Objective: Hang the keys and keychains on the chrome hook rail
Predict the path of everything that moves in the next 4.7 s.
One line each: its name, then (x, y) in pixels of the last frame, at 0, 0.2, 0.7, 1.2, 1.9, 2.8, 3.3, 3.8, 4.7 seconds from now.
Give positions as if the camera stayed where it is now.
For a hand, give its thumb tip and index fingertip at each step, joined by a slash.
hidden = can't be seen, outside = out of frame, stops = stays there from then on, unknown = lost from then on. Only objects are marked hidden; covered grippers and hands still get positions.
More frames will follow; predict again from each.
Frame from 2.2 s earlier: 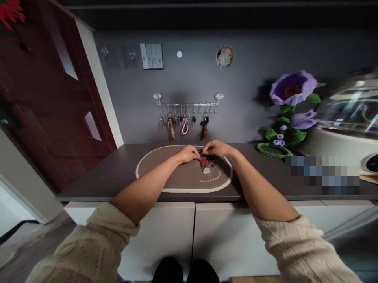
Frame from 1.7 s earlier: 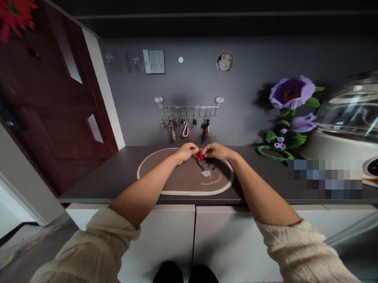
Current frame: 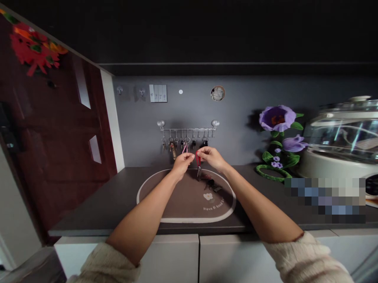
keys with red strap: (198, 164) (199, 157) (201, 145) (201, 145) (199, 148) stops
bunch of black-headed keys: (211, 185) (211, 185) (211, 185) (211, 185) (211, 185) (211, 185) (208, 181) (206, 177) (206, 163)
left hand: (194, 155)/(195, 156) (194, 156)/(194, 156) (194, 158)/(193, 159) (194, 158)/(194, 159) (194, 160)/(194, 161) (203, 173)/(203, 173) (206, 172)/(205, 174) (203, 167)/(203, 170) (200, 164)/(200, 166)
right hand: (197, 153)/(197, 154) (197, 147)/(198, 148) (201, 136)/(200, 136) (200, 135)/(199, 135) (203, 140)/(201, 137) (210, 180)/(211, 179) (206, 171)/(208, 172) (206, 166)/(206, 167) (210, 154)/(210, 157)

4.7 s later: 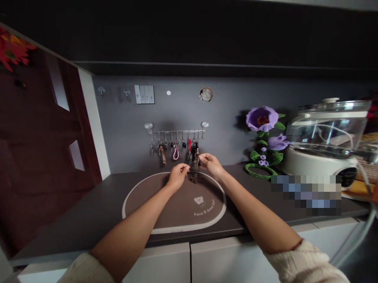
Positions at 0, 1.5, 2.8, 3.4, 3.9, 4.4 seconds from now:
bunch of black-headed keys: (196, 166) (200, 147) stops
left hand: (190, 167)/(190, 168) (187, 166)/(188, 168) (187, 170)/(188, 170) (187, 178)/(188, 177) (189, 178)/(190, 177) (187, 169)/(188, 170)
right hand: (199, 156)/(200, 159) (202, 141)/(202, 142) (200, 161)/(201, 162) (193, 178)/(190, 177) (191, 177)/(192, 178) (191, 171)/(190, 171)

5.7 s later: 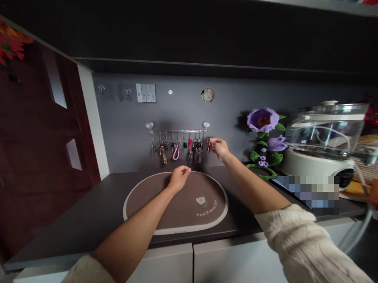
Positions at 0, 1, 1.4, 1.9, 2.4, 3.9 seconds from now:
keys with brown fob: (164, 154) (164, 154) (164, 154) (164, 154) (164, 154) (172, 148)
left hand: (191, 169)/(191, 172) (191, 169)/(191, 171) (191, 169)/(191, 171) (182, 168)/(173, 151) (169, 207)/(141, 165) (164, 136)/(163, 141)
right hand: (210, 141)/(210, 141) (206, 140)/(206, 142) (206, 144)/(206, 145) (206, 153)/(208, 142) (202, 196)/(222, 157) (197, 137)/(202, 141)

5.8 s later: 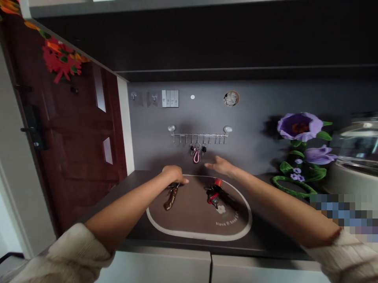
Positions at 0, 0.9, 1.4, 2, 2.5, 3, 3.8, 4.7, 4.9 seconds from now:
pink loop keychain: (197, 156) (203, 145) (197, 193) (192, 195) stops
small silver keys: hidden hidden hidden hidden hidden hidden (177, 181) (177, 172) (177, 170)
small dark key: (191, 149) (198, 140) (187, 188) (185, 190) (185, 190) hidden hidden hidden hidden
left hand: (187, 177)/(181, 171) (198, 136)/(199, 139) (189, 180)/(183, 186) (167, 153)/(165, 172) (175, 157)/(172, 164) (175, 174)/(176, 175) (176, 175)/(177, 176) (176, 165)/(177, 167) (175, 164)/(176, 166)
right hand: (208, 163)/(214, 160) (202, 134)/(201, 138) (196, 180)/(199, 182) (223, 154)/(223, 172) (197, 156)/(197, 167) (183, 177)/(182, 177) (182, 176)/(181, 177) (180, 167)/(181, 168) (181, 165)/(181, 166)

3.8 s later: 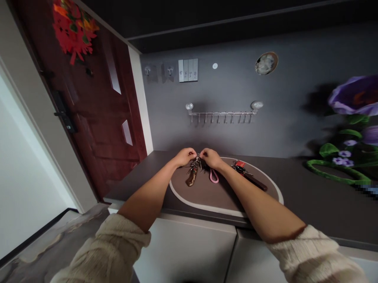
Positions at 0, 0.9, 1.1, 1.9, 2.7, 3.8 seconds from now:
small silver keys: (197, 161) (197, 152) (197, 150) (192, 129) stops
left hand: (196, 156)/(197, 157) (197, 146)/(197, 148) (196, 145)/(196, 146) (185, 142)/(187, 145) (185, 142)/(188, 145) (196, 162)/(195, 163)
right hand: (202, 156)/(201, 157) (201, 148)/(201, 149) (201, 145)/(201, 147) (195, 123)/(194, 124) (196, 126)/(195, 127) (199, 165)/(198, 166)

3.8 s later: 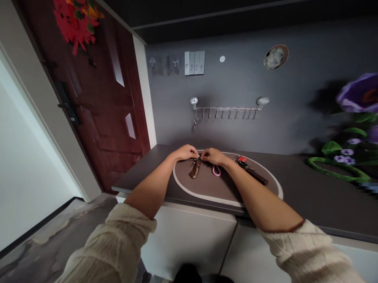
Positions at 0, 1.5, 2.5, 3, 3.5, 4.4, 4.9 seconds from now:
keys with brown fob: (196, 168) (199, 156) (205, 146) (206, 129) stops
left hand: (200, 157)/(198, 158) (198, 140)/(197, 142) (197, 135)/(197, 136) (198, 138)/(198, 140) (198, 139)/(197, 142) (197, 153)/(198, 152) (198, 156)/(198, 157)
right hand: (202, 159)/(201, 160) (201, 145)/(201, 145) (206, 132)/(206, 135) (208, 117)/(207, 120) (205, 119)/(204, 121) (202, 153)/(202, 154) (203, 158)/(201, 157)

